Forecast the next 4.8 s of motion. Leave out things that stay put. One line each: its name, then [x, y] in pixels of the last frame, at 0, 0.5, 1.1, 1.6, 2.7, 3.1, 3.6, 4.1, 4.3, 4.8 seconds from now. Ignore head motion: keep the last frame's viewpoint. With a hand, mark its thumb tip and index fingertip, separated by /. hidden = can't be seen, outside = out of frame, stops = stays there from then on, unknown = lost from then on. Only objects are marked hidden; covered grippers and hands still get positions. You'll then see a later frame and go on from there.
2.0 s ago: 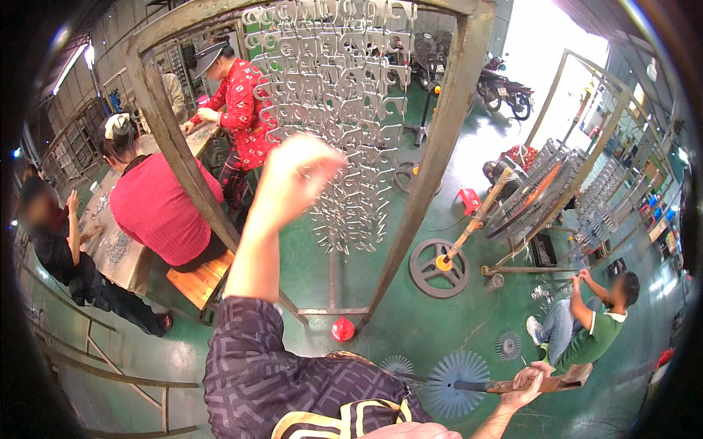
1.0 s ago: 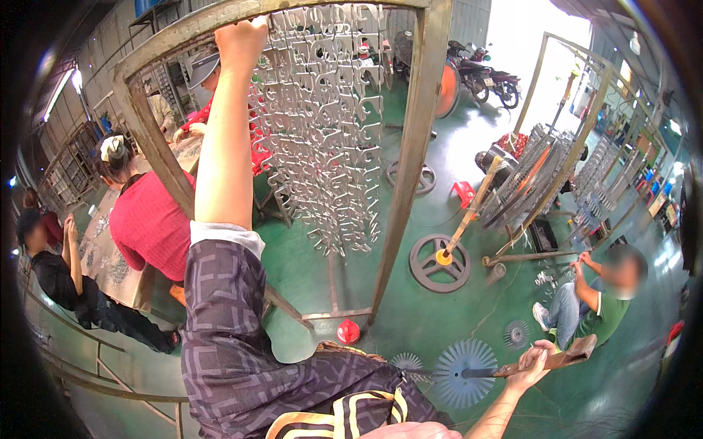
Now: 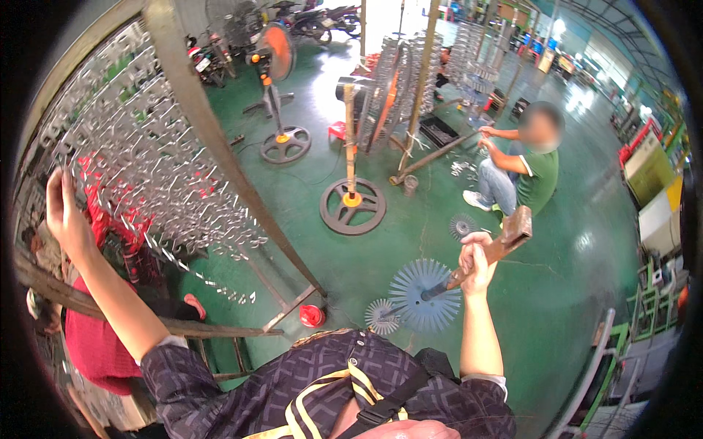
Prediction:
metal rack pole with blue spoked discs and copper handle: [426, 295] [429, 296] [423, 293] [422, 289] [429, 293] [430, 295] [433, 292] [418, 285] [414, 285] [408, 288]
string of silver metal hooks: [159, 252] [230, 255] [344, 278] [384, 307] [400, 324] [399, 328] [386, 324] [383, 301] [376, 302] [362, 308]
left hand: [64, 178]/[63, 169] [159, 222]/[159, 217] [333, 270]/[334, 267] [378, 303]/[379, 301] [392, 320]/[393, 318] [394, 325]/[393, 322] [374, 317]/[374, 313] [320, 346]/[319, 350] [323, 347]/[321, 351] [326, 348]/[325, 351]
right hand: [475, 246]/[467, 240] [481, 256]/[471, 249] [487, 253]/[474, 244] [489, 252]/[475, 243] [493, 266]/[482, 254] [489, 270]/[477, 258] [484, 264]/[473, 253] [499, 266]/[486, 252] [501, 262]/[487, 250] [500, 251]/[484, 240]

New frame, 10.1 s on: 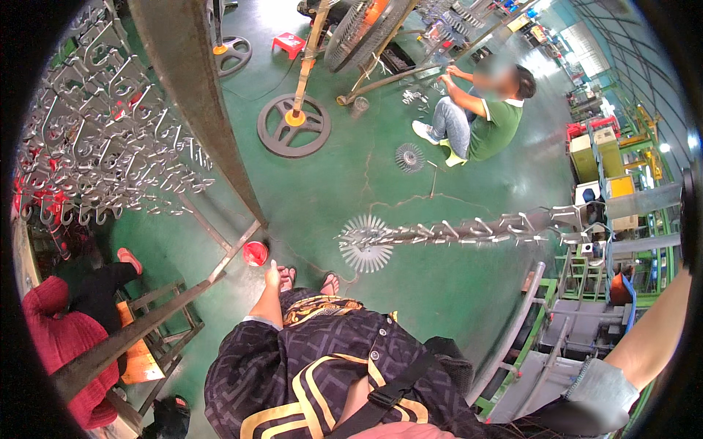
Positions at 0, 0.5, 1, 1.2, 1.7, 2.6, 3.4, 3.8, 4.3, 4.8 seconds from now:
metal rack pole with blue spoked discs and copper handle: hidden hidden hidden [489, 224] [447, 243] [446, 255] [424, 258] [424, 255] [427, 263] [414, 288]
string of silver metal hooks: hidden hidden hidden [394, 255] [393, 265] [395, 285] hidden hidden hidden hidden
left hand: [271, 259]/[285, 267] [274, 264]/[284, 274] [269, 272]/[277, 279] [260, 272]/[268, 280] [254, 270]/[261, 278] [411, 243]/[415, 214] [429, 244]/[426, 218] [424, 238]/[421, 213] [413, 249]/[412, 221] [235, 196]/[235, 180]

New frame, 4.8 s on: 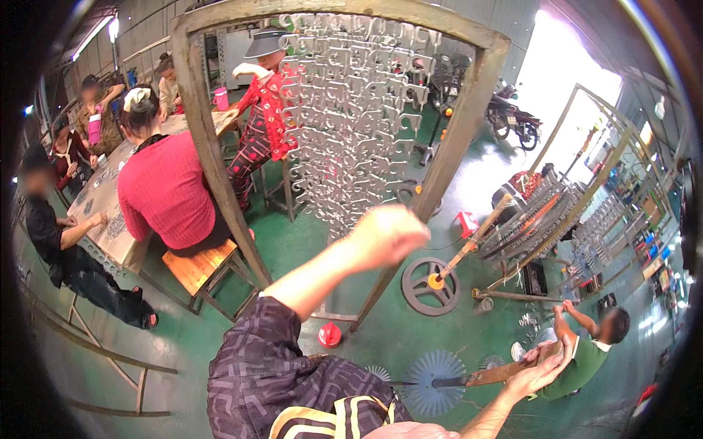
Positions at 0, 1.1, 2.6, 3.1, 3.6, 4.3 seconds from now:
metal rack pole with blue spoked discs and copper handle: [437, 382] [438, 387] [444, 378] [458, 367] [465, 359] [467, 357]
string of silver metal hooks: hidden hidden [401, 379] [417, 370] hidden hidden
string of silver metal hooks: hidden [322, 156] [364, 260] [399, 331] [400, 367] [391, 386]
left hand: [417, 245]/[424, 238] [337, 24]/[332, 24] [355, 205]/[356, 199] [396, 323]/[398, 322] [397, 361]/[399, 360] [390, 377]/[392, 376]
right hand: [564, 356]/[567, 337] [562, 363]/[563, 342] [560, 374]/[564, 351] [563, 368]/[566, 346] stops

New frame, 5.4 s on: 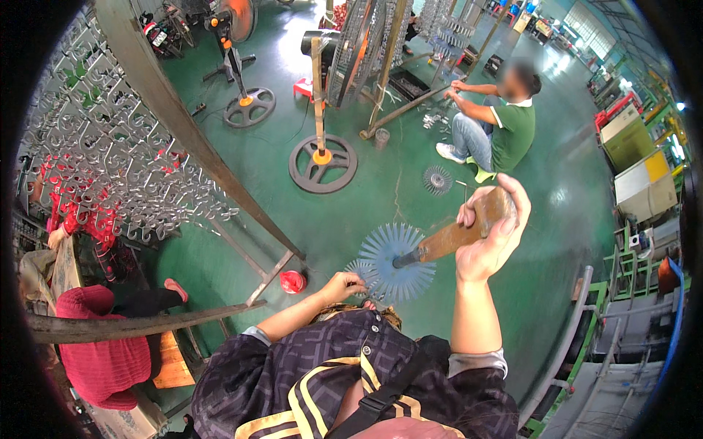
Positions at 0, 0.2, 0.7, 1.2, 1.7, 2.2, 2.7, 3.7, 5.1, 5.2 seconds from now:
metal rack pole with blue spoked discs and copper handle: [399, 262] [401, 267] [403, 280] [390, 299] [392, 298] [397, 295] [390, 293] [391, 289] [403, 270] [403, 270]
string of silver metal hooks: [371, 294] [362, 287] hidden hidden hidden hidden hidden hidden [357, 298] [357, 298]
string of silver metal hooks: hidden hidden hidden hidden [110, 191] [102, 191] [95, 224] [194, 258] [338, 260] [340, 260]
left hand: [362, 290]/[362, 286] [353, 280]/[354, 276] [281, 225]/[280, 218] unknown
right hand: [512, 220]/[503, 176] [513, 230]/[503, 184] [501, 224]/[489, 180] [507, 206]/[492, 169] [507, 205]/[489, 165] [512, 202]/[499, 166] [514, 198]/[498, 161] [512, 196]/[496, 155] [545, 223]/[532, 187] [544, 223]/[531, 186]

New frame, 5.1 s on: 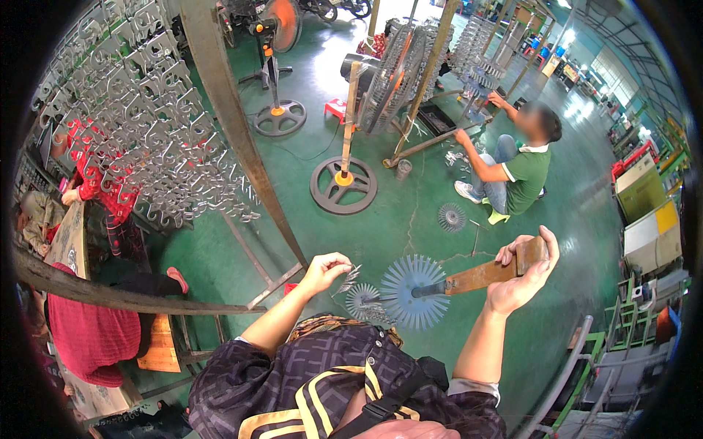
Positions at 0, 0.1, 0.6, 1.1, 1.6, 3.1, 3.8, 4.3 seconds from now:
string of silver metal hooks: [350, 279] [352, 279] [357, 287] [364, 287] [366, 291] [371, 310] stops
left hand: [348, 268]/[350, 266] [349, 269]/[350, 268] [357, 280]/[358, 279] [360, 281]/[360, 280] [362, 284]/[362, 282] [368, 306]/[369, 305] stops

